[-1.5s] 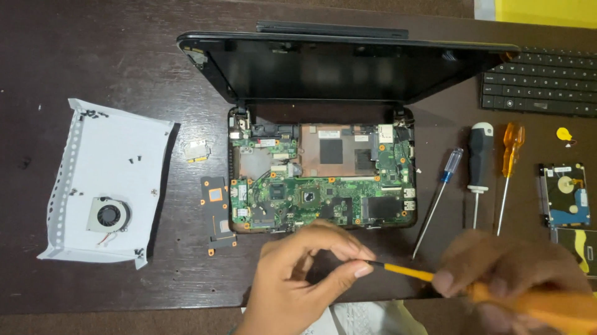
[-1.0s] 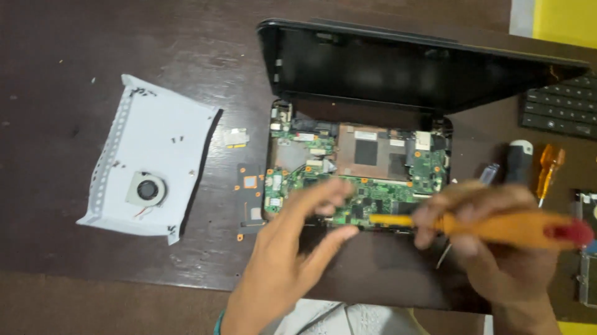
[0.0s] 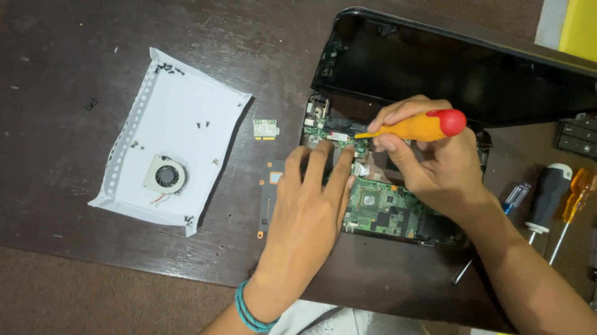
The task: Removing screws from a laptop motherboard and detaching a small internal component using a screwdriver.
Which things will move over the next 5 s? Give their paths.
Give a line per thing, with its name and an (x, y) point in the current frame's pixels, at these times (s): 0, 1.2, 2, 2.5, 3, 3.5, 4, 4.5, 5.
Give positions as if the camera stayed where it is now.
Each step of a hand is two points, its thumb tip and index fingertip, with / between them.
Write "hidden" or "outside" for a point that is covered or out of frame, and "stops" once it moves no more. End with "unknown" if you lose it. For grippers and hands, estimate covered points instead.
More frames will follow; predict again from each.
orange screwdriver with red cap: (417, 128) (385, 113) (393, 108) (379, 117) (366, 116) (402, 132) (473, 204) (518, 232) (557, 280)
left hand: (350, 179)/(350, 147) (366, 136)/(373, 124) (363, 133)/(373, 120) (342, 139)/(373, 93) (327, 145)/(366, 96) (217, 110)/(224, 96) (237, 112)/(239, 114) (253, 144)/(257, 142) (408, 288)/(406, 287)
right hand: (381, 135)/(389, 118) (394, 107)/(395, 82) (408, 107)/(398, 70) (390, 118)/(389, 82) (375, 124)/(381, 84) (385, 144)/(432, 106) (462, 219)/(525, 192) (527, 243)/outside (589, 290)/outside

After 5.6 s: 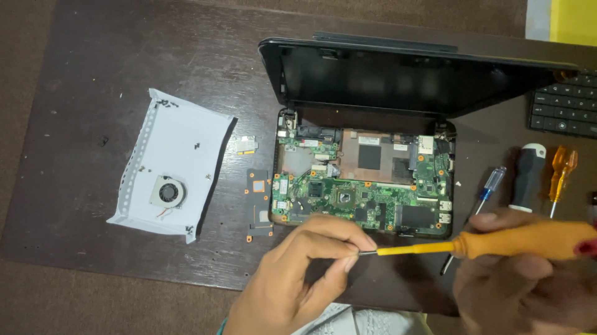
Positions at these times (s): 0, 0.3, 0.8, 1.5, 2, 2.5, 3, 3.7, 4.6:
orange screwdriver with red cap: (504, 242) (499, 260) (464, 207) (377, 149) (373, 149) (340, 137) (338, 139) (333, 136) (346, 136)
small black screw: (359, 253) (355, 239) (343, 210) (318, 156) (318, 156) hidden hidden hidden hidden
left hand: (346, 262)/(349, 256) (343, 247)/(346, 245) (330, 221)/(332, 203) (318, 175)/(319, 154) (319, 176)/(321, 153) (329, 154)/(337, 147) (324, 157)/(340, 137) (309, 173)/(344, 121) (321, 161)/(344, 121)
right hand: (484, 250)/(497, 227) (500, 250)/(483, 243) (471, 218)/(542, 189) (368, 160)/(407, 137) (364, 158)/(398, 141) (329, 165)/(341, 117) (340, 142)/(334, 134) (336, 148)/(336, 112) (319, 150)/(347, 122)

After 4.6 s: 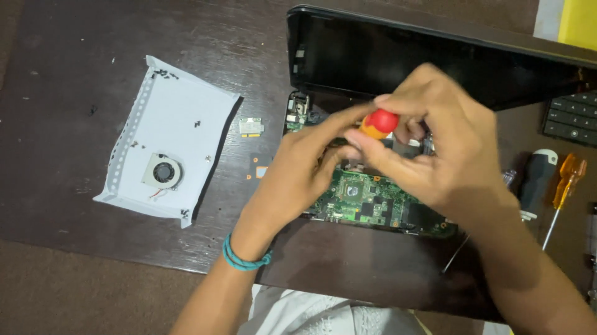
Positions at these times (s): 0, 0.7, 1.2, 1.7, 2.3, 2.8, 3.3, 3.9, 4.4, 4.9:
orange screwdriver with red cap: (378, 125) (368, 121) (448, 125) (487, 177) (440, 237) (459, 262) (463, 286) (442, 278) (429, 262) (471, 236)
left hand: (339, 149)/(372, 108) (236, 175)/(266, 113) (174, 130)/(189, 123) (154, 137)/(165, 127) (274, 222)/(270, 197) (320, 248)/(313, 232) (328, 254)/(327, 245) (325, 257)/(337, 241) (321, 257)/(321, 219) (301, 240)/(304, 230)
right hand: (345, 137)/(382, 109) (349, 128)/(372, 110) (438, 142)/(466, 96) (514, 187)/(512, 155) (423, 245)/(449, 219) (435, 257)/(475, 243) (468, 306)/(467, 252) (424, 276)/(452, 251) (414, 265)/(442, 241) (459, 248)/(490, 212)

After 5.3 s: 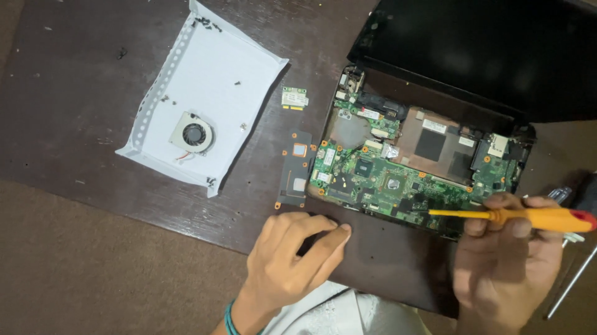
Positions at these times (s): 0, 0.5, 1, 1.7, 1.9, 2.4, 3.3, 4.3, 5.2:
orange screwdriver with red cap: (527, 218) (495, 223) (455, 234) (458, 239) (455, 240) (460, 247) (412, 254) (309, 167) (400, 108)
silver laptop cooling fan: (193, 134) (193, 134) (193, 134) hidden hidden hidden (198, 138) (231, 173) (362, 121)
left hand: (340, 231)/(345, 230) (348, 244)/(344, 228) (333, 249)/(337, 238) (210, 91)/(221, 88) (219, 89)/(222, 89) (245, 126)/(249, 118) (192, 140)/(191, 133) (207, 164)/(201, 163) (340, 213)/(363, 198)
right hand: (522, 220)/(529, 203) (495, 227)/(499, 206) (455, 233)/(465, 215) (448, 243)/(469, 226) (446, 242)/(464, 227) (453, 250)/(474, 235) (388, 262)/(383, 245) (268, 190)/(259, 153) (374, 112)/(377, 107)

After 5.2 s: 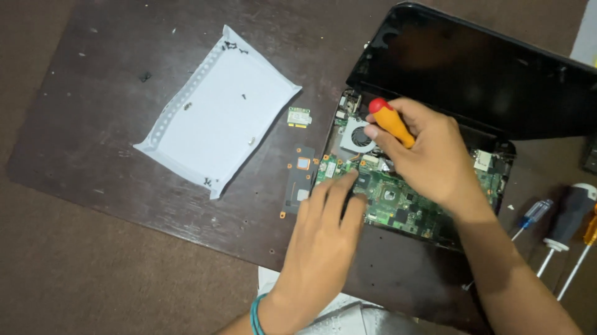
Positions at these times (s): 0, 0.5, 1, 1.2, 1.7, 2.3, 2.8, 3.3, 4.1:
orange screwdriver with red cap: (394, 125) (386, 129) (377, 138) (377, 138) (382, 126) (392, 121) (379, 133) (370, 136) (382, 125)
silver laptop cooling fan: (359, 137) (352, 142) (350, 144) (351, 146) (352, 141) (359, 132) (354, 142) stops
left hand: (339, 221)/(361, 206) (366, 226)/(371, 216) (322, 210)/(337, 196) (329, 209)/(343, 194) (351, 190)/(353, 179) (350, 181)/(352, 177) (358, 194)/(363, 185) (362, 203)/(367, 195) (339, 181)/(342, 176)
right hand: (370, 129)/(373, 124) (360, 134)/(366, 132) (364, 143)/(362, 126) (360, 143)/(358, 126) (358, 135)/(361, 119) (368, 125)/(369, 116) (371, 139)/(359, 125) (365, 143)/(355, 125) (377, 134)/(367, 119)

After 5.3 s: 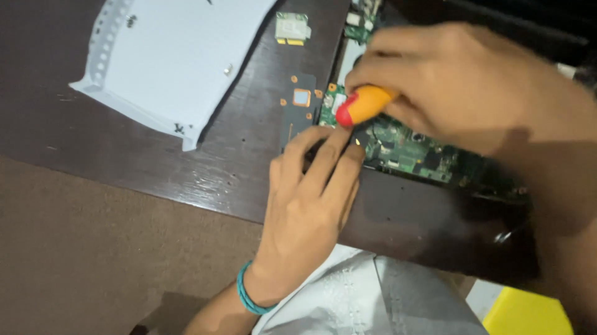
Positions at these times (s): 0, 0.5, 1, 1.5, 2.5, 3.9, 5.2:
orange screwdriver with red cap: (373, 100) (357, 121) (358, 95) (357, 96) (350, 96) outside (478, 290)
small black screw: hidden hidden hidden hidden hidden (418, 223) (413, 243)
left hand: (357, 168)/(357, 154) (356, 171)/(360, 155) (358, 173)/(363, 156) (358, 173)/(363, 157) (358, 171)/(360, 156) (400, 228)/(407, 220) (405, 244)/(407, 235)
right hand: (382, 104)/(360, 92) (396, 104)/(386, 110) (375, 111)/(346, 96) (375, 113)/(359, 102) (363, 104)/(372, 105) outside/(596, 223) outside/(498, 334)

